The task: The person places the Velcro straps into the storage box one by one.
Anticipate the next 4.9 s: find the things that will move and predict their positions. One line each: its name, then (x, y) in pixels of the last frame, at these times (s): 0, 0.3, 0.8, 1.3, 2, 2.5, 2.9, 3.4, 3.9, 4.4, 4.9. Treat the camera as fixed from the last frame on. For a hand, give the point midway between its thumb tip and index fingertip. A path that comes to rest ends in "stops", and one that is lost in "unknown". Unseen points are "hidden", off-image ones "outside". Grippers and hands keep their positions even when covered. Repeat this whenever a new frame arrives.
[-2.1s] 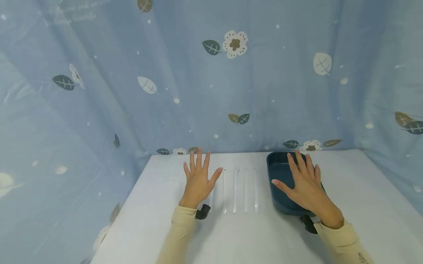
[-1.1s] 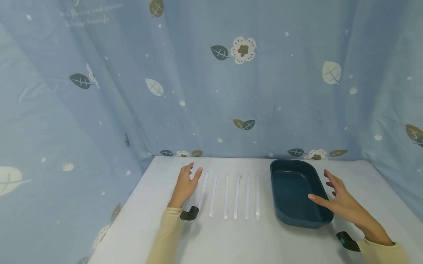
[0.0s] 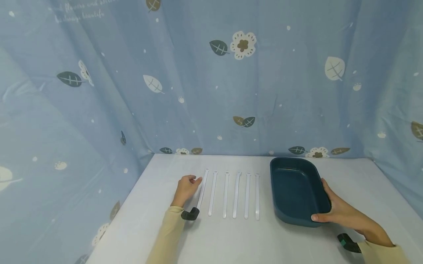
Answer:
white Velcro strap: (203, 188) (203, 188) (203, 188) (203, 188) (202, 189) (203, 189) (203, 189) (206, 186) (212, 184) (222, 183) (229, 183)
left hand: (196, 180) (198, 182) (200, 186) (202, 188) (201, 190) (200, 190) (200, 187) (203, 185) (210, 183) (219, 182) (226, 182)

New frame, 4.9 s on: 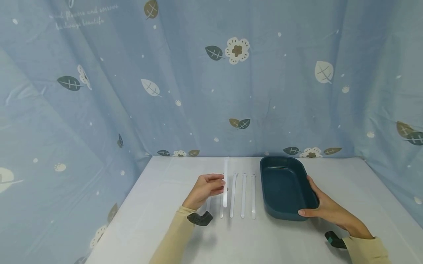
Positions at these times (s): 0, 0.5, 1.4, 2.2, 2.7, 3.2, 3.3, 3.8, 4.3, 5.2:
white Velcro strap: (225, 183) (231, 182) (245, 181) (262, 181) (271, 181) (278, 181) (280, 181) (286, 183) (291, 185) (292, 186)
left hand: (223, 182) (229, 182) (243, 180) (261, 180) (271, 180) (279, 180) (280, 180) (286, 182) (291, 184) (293, 186)

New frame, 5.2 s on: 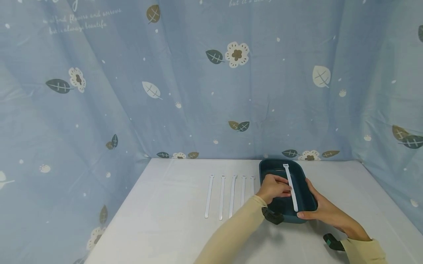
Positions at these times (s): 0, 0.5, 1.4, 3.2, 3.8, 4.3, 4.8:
left hand: (291, 188) (292, 189) (296, 197) (295, 199) (289, 191) (272, 178) (241, 171)

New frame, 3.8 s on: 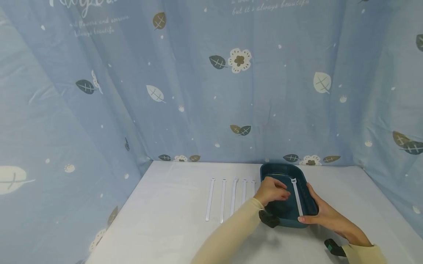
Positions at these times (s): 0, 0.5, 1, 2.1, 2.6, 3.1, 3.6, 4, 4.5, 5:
left hand: (289, 194) (273, 182) (243, 174) (206, 174) (206, 180) (206, 184) (206, 186) (207, 188) (209, 190) (209, 192)

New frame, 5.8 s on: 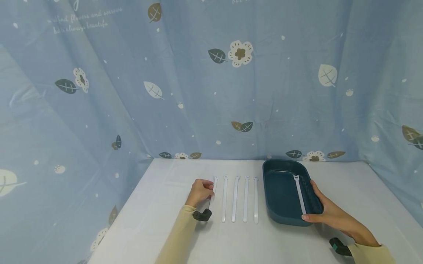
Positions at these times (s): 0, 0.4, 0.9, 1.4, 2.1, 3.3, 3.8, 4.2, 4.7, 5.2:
white Velcro strap: (212, 197) (211, 197) (212, 197) (212, 195) (215, 191) (223, 189) (229, 185) (236, 182) (245, 182) (255, 181)
left hand: (211, 191) (211, 190) (211, 187) (211, 186) (212, 183) (220, 179) (226, 175) (234, 172) (243, 171) (252, 170)

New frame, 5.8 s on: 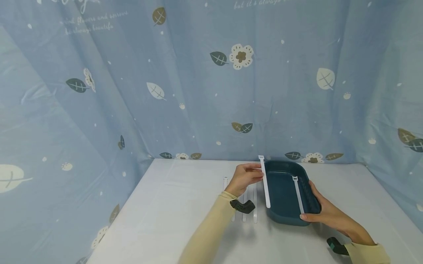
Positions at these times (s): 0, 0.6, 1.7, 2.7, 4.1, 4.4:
white Velcro strap: (265, 182) (274, 182) (285, 185) (289, 187) (293, 192) (293, 193)
left hand: (263, 171) (272, 171) (283, 174) (287, 177) (291, 184) (291, 186)

